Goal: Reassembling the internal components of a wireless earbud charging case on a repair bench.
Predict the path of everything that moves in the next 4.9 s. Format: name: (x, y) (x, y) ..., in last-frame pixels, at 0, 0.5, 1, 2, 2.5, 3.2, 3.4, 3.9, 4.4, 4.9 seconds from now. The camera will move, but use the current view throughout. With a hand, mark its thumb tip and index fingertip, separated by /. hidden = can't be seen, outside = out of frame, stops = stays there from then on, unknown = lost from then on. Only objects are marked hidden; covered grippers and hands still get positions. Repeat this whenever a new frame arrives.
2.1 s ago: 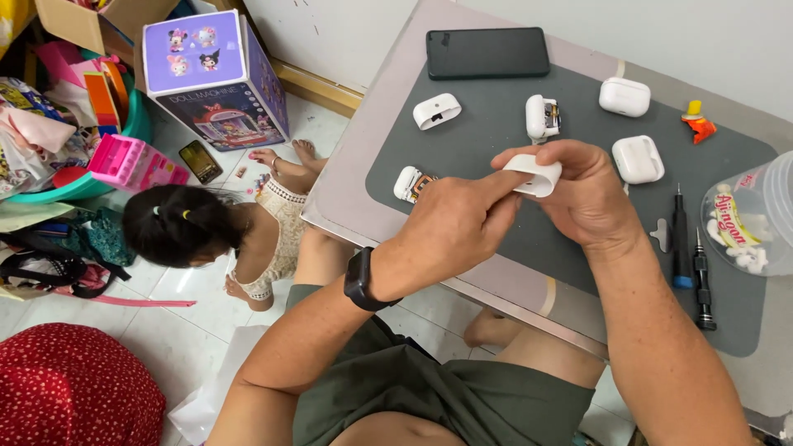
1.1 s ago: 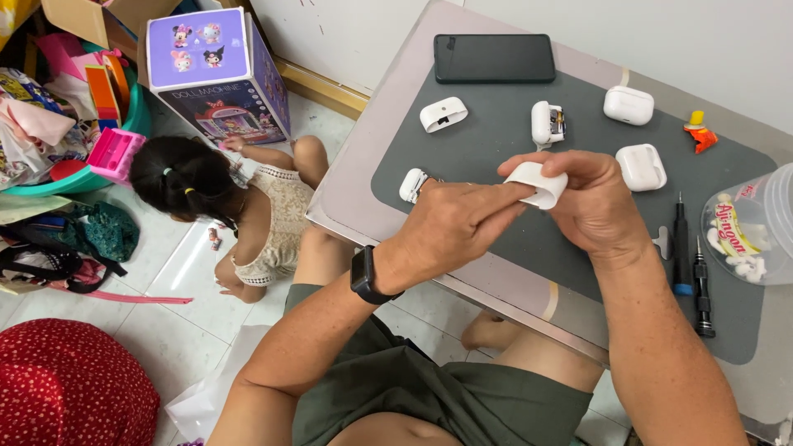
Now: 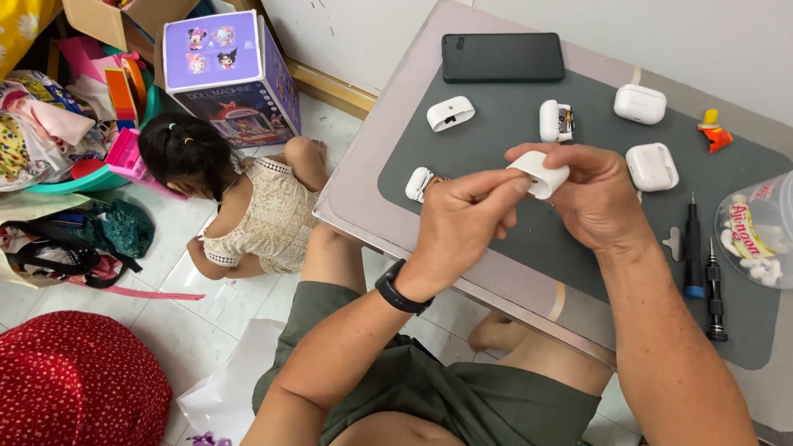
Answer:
white charging case outer shell: (540, 173) (552, 170) (551, 176) (556, 178) (548, 182) (548, 191) (544, 191) (527, 168) stops
left hand: (520, 185)/(529, 176) (534, 179)/(538, 182) (523, 198)/(545, 186) (515, 199)/(548, 184) (518, 211)/(549, 198) (511, 211)/(542, 202) (512, 210)/(546, 202) (509, 201)/(548, 173) (503, 192)/(528, 167) (496, 192)/(523, 168)
right hand: (528, 192)/(544, 165) (541, 187)/(564, 167) (540, 190)/(566, 171) (540, 197)/(562, 164) (536, 198)/(558, 173) (533, 211)/(554, 177) (529, 211)/(549, 177) (522, 193)/(522, 165) stops

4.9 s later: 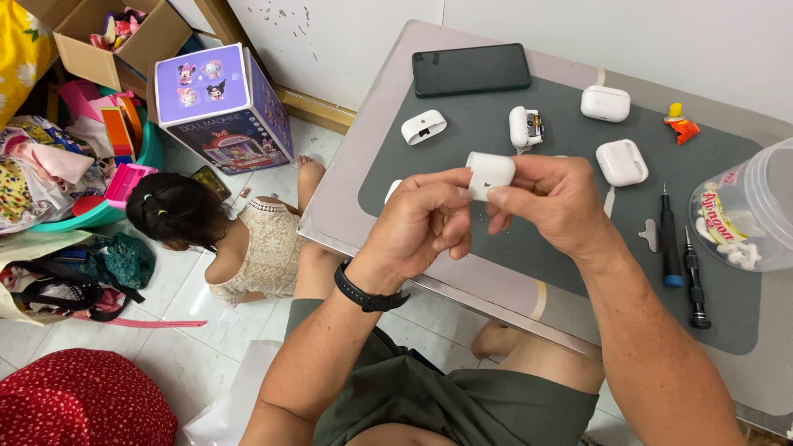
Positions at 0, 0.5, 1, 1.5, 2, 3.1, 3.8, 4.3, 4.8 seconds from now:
white charging case outer shell: (489, 175) (492, 172) (494, 169) (499, 171) (498, 169) (482, 174) (471, 174) stops
charging case inner assembly with lid: (393, 191) (393, 191) (393, 191) (393, 191) (393, 191) (406, 199) (420, 171) (429, 178) (434, 176)
left hand: (463, 198)/(489, 174) (462, 198)/(489, 170) (467, 199)/(489, 169) (466, 196)/(493, 169) (471, 182)/(466, 135) (390, 211)/(411, 178) (407, 162)/(417, 148) (422, 163)/(431, 157) (426, 154)/(441, 155)
right hand: (491, 196)/(486, 173) (492, 192)/(488, 171) (494, 189)/(489, 167) (491, 194)/(496, 155) (491, 191)/(502, 156) (484, 202)/(488, 151) (476, 205)/(478, 142) (474, 208)/(476, 148) (471, 207)/(472, 159)

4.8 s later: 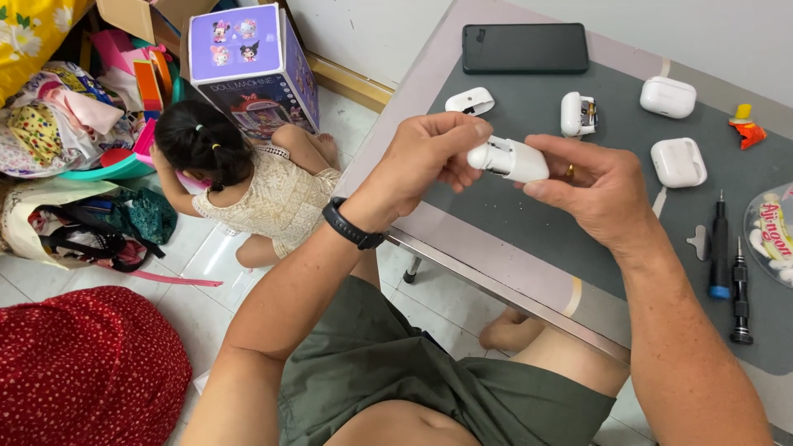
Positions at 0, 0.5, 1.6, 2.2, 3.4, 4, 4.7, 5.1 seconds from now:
white charging case outer shell: (525, 162) (554, 164) (572, 160) (570, 152) (537, 142) (542, 149) (556, 132) (578, 147)
charging case inner assembly with lid: (489, 155) (505, 154) (523, 153) (536, 142) (518, 129) hidden hidden hidden
left hand: (483, 131)/(496, 134) (508, 172)/(517, 137) (519, 170)/(537, 147) (524, 166)/(557, 115) (528, 154)/(560, 119) (527, 177)/(580, 118) (547, 153)/(608, 86) (561, 157)/(634, 86)
right hand: (519, 193)/(526, 142) (560, 177)/(548, 145) (581, 164)/(557, 144) (594, 150)/(561, 134) (535, 158)/(560, 119) (545, 156)/(568, 132) (585, 126)/(551, 142) (600, 113)/(552, 120)

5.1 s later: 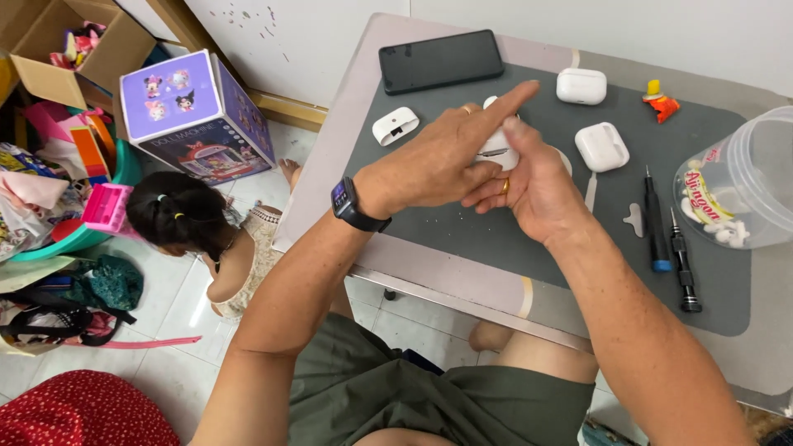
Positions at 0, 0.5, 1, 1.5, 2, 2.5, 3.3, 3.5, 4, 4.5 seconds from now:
white charging case outer shell: (498, 152) (520, 150) (520, 152) (518, 147) (503, 120) (496, 130) (521, 119) (510, 115) (502, 130) (500, 130)
charging case inner assembly with lid: hidden (528, 131) (530, 132) (523, 124) (503, 94) (497, 99) (498, 105) (488, 101) hidden hidden
left hand: (486, 164)/(533, 89) (515, 163)/(524, 84) (520, 164)/(531, 95) (521, 162)/(528, 105) (484, 104)/(492, 81) (480, 105)/(483, 78) (487, 122)/(496, 73) (484, 119)/(492, 73) (481, 121)/(511, 100) (493, 148)/(514, 100)
right hand: (507, 120)/(474, 128) (539, 124)/(502, 140) (539, 125)/(493, 132) (544, 105)/(484, 135) (505, 131)/(485, 134) (493, 138)/(476, 146) (531, 132)/(529, 108) (515, 138)/(516, 112) (481, 148)/(528, 105) (488, 143)/(522, 105)

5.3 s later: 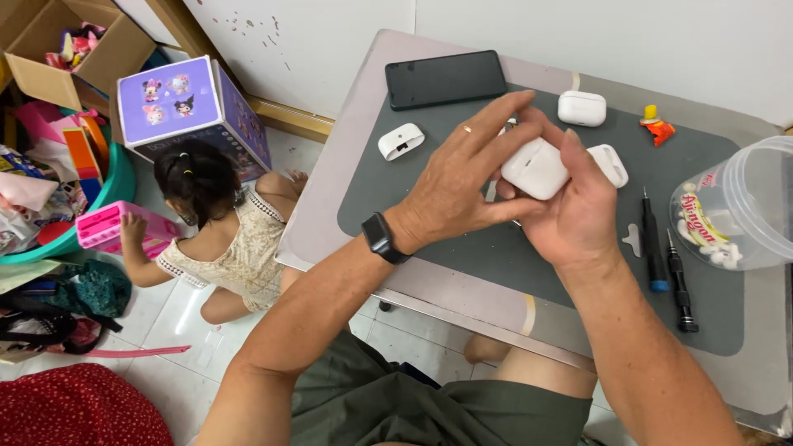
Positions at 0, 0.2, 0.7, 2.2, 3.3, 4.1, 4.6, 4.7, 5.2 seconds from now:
white charging case outer shell: (540, 172) (543, 178) (547, 196) (527, 176) (544, 205) (512, 158) (506, 155) stops
charging case inner assembly with lid: (518, 159) (517, 170) (523, 195) hidden (522, 199) (496, 133) (493, 132) (499, 144) (498, 146)
left hand: (546, 198)/(537, 126) (538, 199)/(538, 141) (542, 204)/(554, 167) (515, 190)/(530, 146) (543, 206)/(547, 175) (487, 142)/(494, 106) (478, 118)/(488, 93) (457, 100)/(477, 84) (468, 115)/(489, 83)
right hand: (568, 132)/(512, 108) (573, 146)/(500, 133) (554, 132)/(521, 184) (564, 129)/(512, 127) (588, 119)/(503, 161) (514, 168)/(513, 138) (507, 163)/(500, 131) (508, 165)/(503, 133) (505, 169)/(496, 137)

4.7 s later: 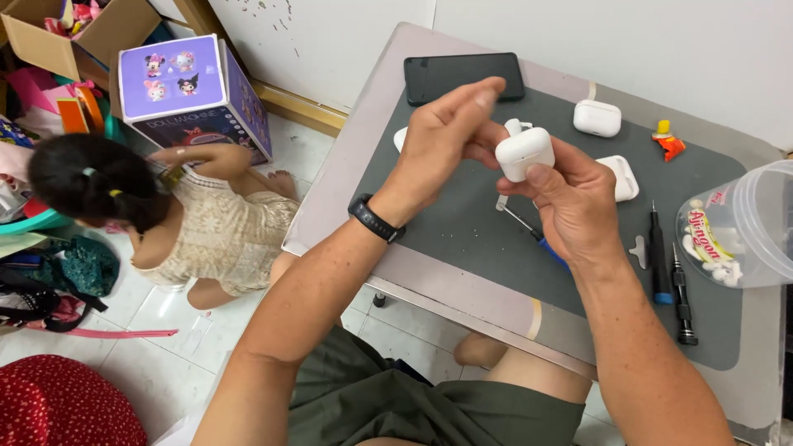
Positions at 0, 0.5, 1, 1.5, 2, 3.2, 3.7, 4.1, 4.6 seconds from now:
white charging case outer shell: (527, 159) (525, 159) (537, 152) (519, 172) (520, 178) (529, 156) (525, 157) (529, 158) (540, 154)
charging case inner assembly with lid: (522, 145) (521, 147) (532, 142) (520, 155) (522, 163) (530, 131) (524, 132) (529, 133) (530, 146)
left hand: (488, 97)/(505, 83) (499, 113)/(522, 82) (520, 166)/(540, 101) (514, 131)/(519, 163) (515, 143)/(531, 161) (505, 120)/(533, 109) (501, 114)/(528, 118) (517, 148)/(527, 112) (513, 142)/(535, 89)
right hand: (530, 167)/(526, 134) (528, 171)/(518, 138) (534, 170)/(536, 134) (512, 191)/(527, 151) (507, 198)/(529, 156) (526, 165)/(514, 173) (522, 164)/(507, 171) (524, 163)/(510, 163) (518, 161)/(528, 135)

